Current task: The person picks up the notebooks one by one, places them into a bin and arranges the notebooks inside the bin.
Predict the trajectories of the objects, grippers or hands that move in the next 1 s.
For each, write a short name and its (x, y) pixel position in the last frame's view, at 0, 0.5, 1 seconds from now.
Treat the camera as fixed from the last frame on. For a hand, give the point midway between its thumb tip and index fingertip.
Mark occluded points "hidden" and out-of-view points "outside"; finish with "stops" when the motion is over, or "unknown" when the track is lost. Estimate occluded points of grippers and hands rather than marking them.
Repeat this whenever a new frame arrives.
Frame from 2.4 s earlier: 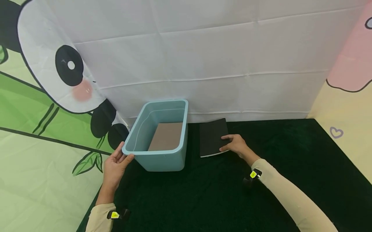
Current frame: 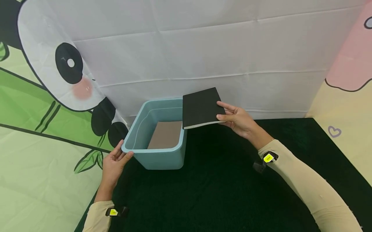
black notebook: (202, 108) (182, 105) (167, 112)
right hand: (213, 110) (190, 104) (172, 109)

